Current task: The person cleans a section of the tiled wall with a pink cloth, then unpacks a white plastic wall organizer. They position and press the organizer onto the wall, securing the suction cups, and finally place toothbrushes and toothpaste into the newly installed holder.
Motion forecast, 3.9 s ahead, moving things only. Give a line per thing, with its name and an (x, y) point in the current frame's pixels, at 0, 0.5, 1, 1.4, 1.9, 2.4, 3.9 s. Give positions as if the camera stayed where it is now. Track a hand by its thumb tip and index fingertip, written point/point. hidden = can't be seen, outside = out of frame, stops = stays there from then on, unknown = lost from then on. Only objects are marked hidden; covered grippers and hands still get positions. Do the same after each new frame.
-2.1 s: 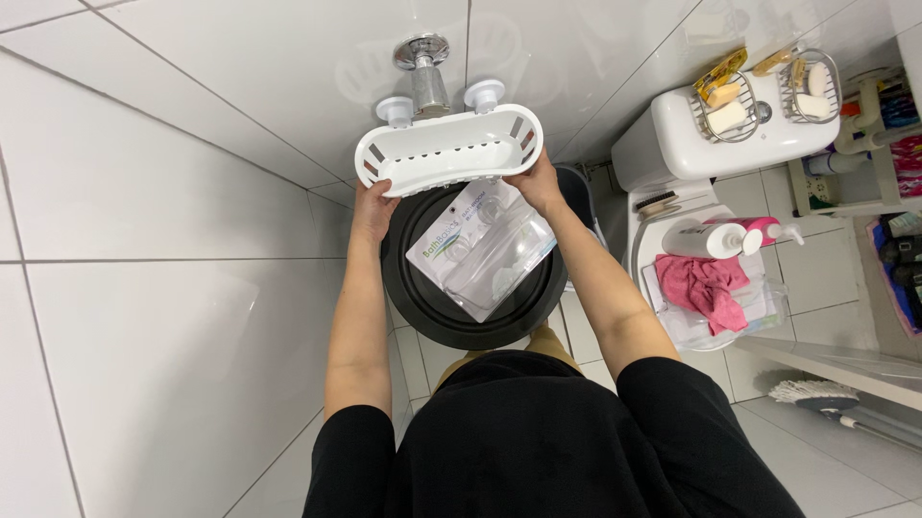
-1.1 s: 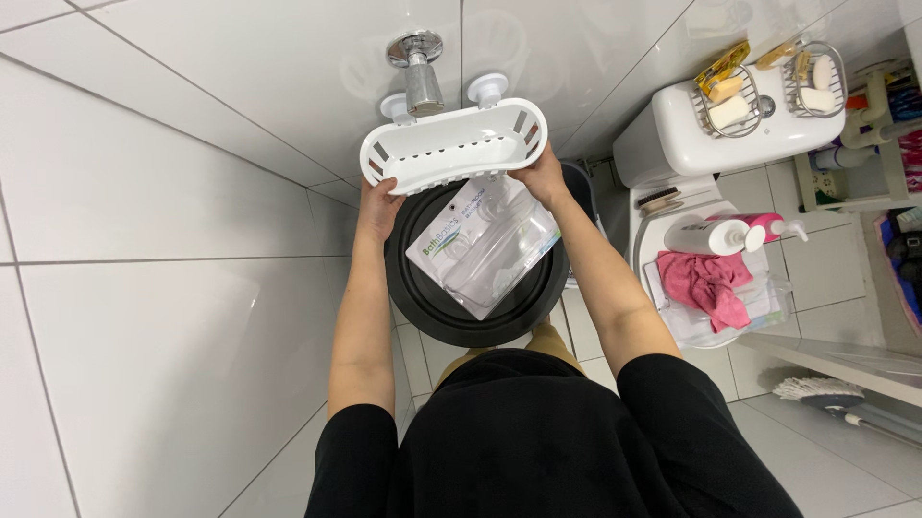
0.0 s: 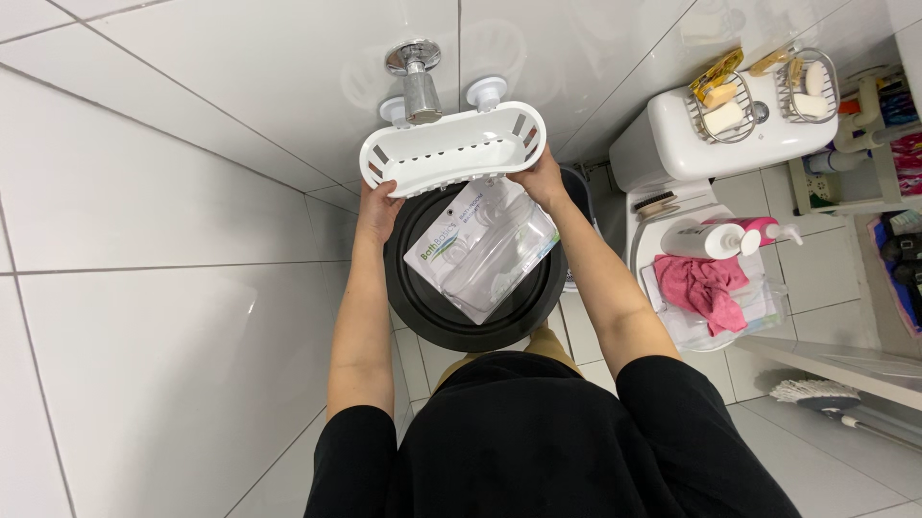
white plastic suction-cup basket: (452, 148) (453, 147) (453, 147) (456, 156) (464, 196) outside outside
left hand: (392, 183)/(377, 161) (393, 182)/(376, 161) (392, 182)/(376, 161) (397, 191)/(379, 168) (409, 274)/(372, 208) (374, 64)/outside (352, 7)/outside
right hand: (506, 176)/(529, 129) (506, 175)/(528, 131) (506, 176)/(528, 130) (508, 183)/(531, 140) (526, 226)/(562, 172) (573, 18)/outside outside

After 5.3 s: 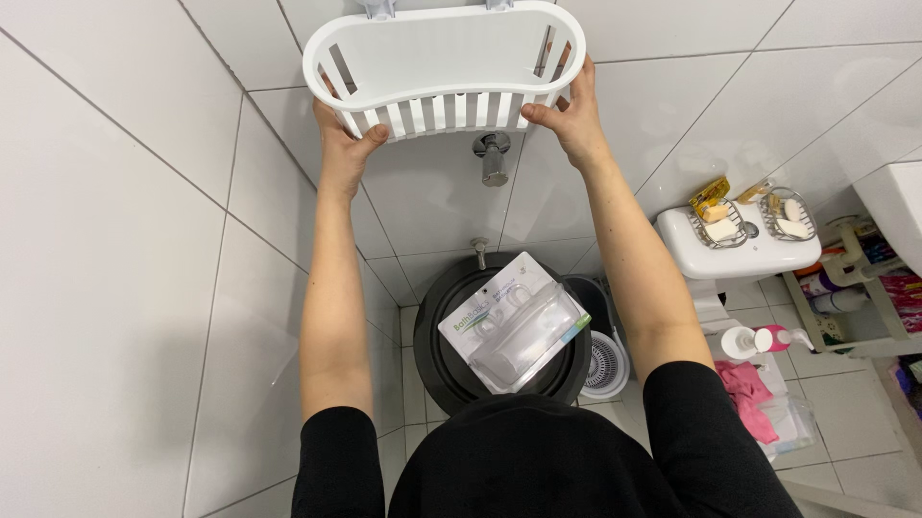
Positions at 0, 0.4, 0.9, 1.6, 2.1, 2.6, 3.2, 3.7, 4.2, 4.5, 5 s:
white plastic suction-cup basket: (444, 70) (445, 71) (447, 72) (453, 85) (455, 92) (458, 91) (458, 94) (458, 96) (490, 102) (518, 102) (516, 99)
left hand: (388, 130)/(333, 77) (390, 131)/(331, 74) (392, 134)/(332, 77) (403, 131)/(351, 80) (407, 136)/(358, 85) (405, 139)/(356, 88) (408, 144)/(357, 92) (407, 145)/(358, 92) (434, 152)/(384, 94) (461, 151)/(402, 89) (460, 150)/(398, 86)
right hand: (519, 115)/(554, 45) (520, 115)/(553, 47) (521, 118)/(552, 49) (521, 122)/(557, 57) (521, 130)/(559, 64) (522, 131)/(560, 64) (523, 134)/(560, 67) (525, 135)/(559, 73) (556, 142)/(591, 84) (584, 142)/(615, 86) (580, 137)/(608, 86)

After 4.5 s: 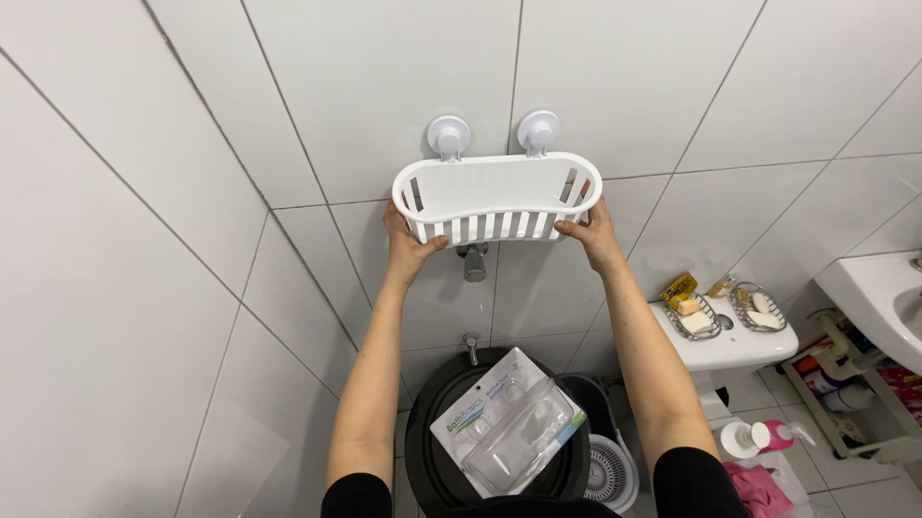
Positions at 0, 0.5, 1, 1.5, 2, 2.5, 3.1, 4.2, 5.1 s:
left hand: (451, 239)/(400, 192) (450, 238)/(396, 189) (448, 238)/(397, 190) (446, 238)/(395, 190) (447, 239)/(394, 190) (446, 238)/(398, 190) (447, 235)/(397, 191) (420, 185)/(411, 166) (437, 141)/(441, 133)

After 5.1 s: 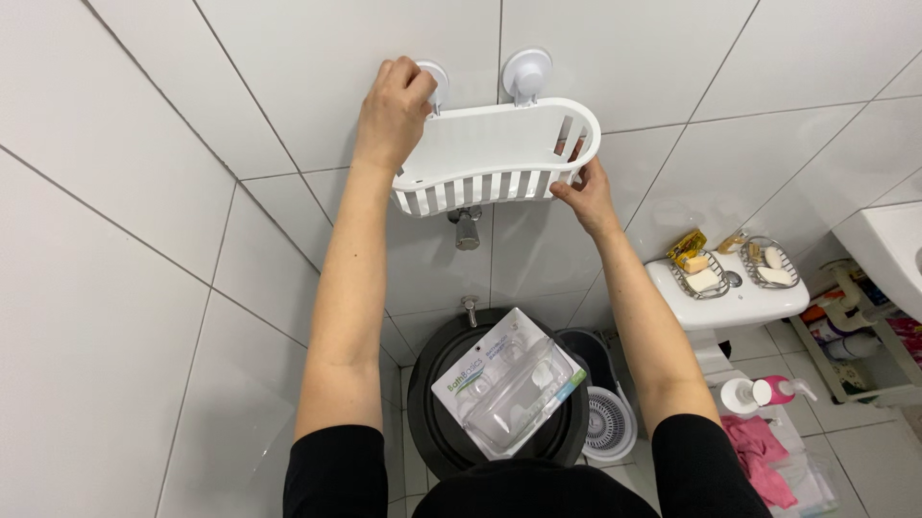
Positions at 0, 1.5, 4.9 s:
left hand: (422, 103)/(425, 93) (420, 99)/(423, 86) (432, 236)/(426, 226)
right hand: (550, 185)/(567, 142) (525, 87)/(528, 71) unknown

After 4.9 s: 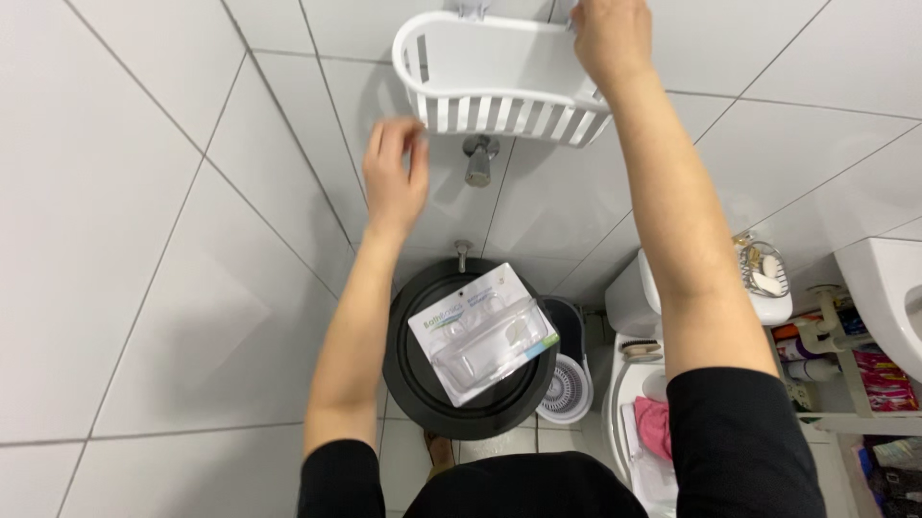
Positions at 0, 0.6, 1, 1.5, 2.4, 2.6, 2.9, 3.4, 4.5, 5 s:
white plastic suction-cup basket: hidden (516, 71) (507, 73) (511, 77) (513, 89) (512, 94) (513, 92) (512, 93) (511, 92) (503, 91)
left hand: (422, 145)/(418, 131) outside outside outside (486, 7)/outside (468, 6)/outside (466, 5)/outside outside (441, 5)/outside (466, 1)/outside

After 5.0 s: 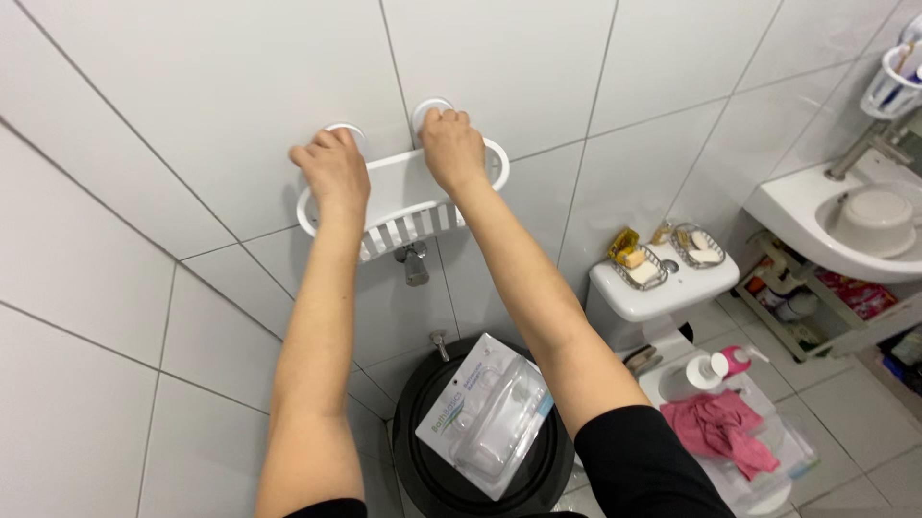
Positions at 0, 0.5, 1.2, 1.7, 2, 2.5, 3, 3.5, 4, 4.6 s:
left hand: (344, 153)/(323, 137) (349, 156)/(315, 159) (345, 150)/(316, 157) (338, 156)/(313, 149) (330, 159)/(313, 142) (335, 160)/(314, 146) (354, 157)/(314, 150) (346, 152)/(311, 155) (348, 146)/(311, 145) (349, 154)/(337, 124)
right hand: (427, 130)/(439, 126) (434, 129)/(429, 120) (440, 128)/(433, 121) (439, 129)/(431, 114) (435, 129)/(434, 112) (442, 133)/(434, 115) (440, 131)/(435, 118) (441, 129)/(434, 119) (441, 125)/(434, 112) (434, 133)/(433, 97)

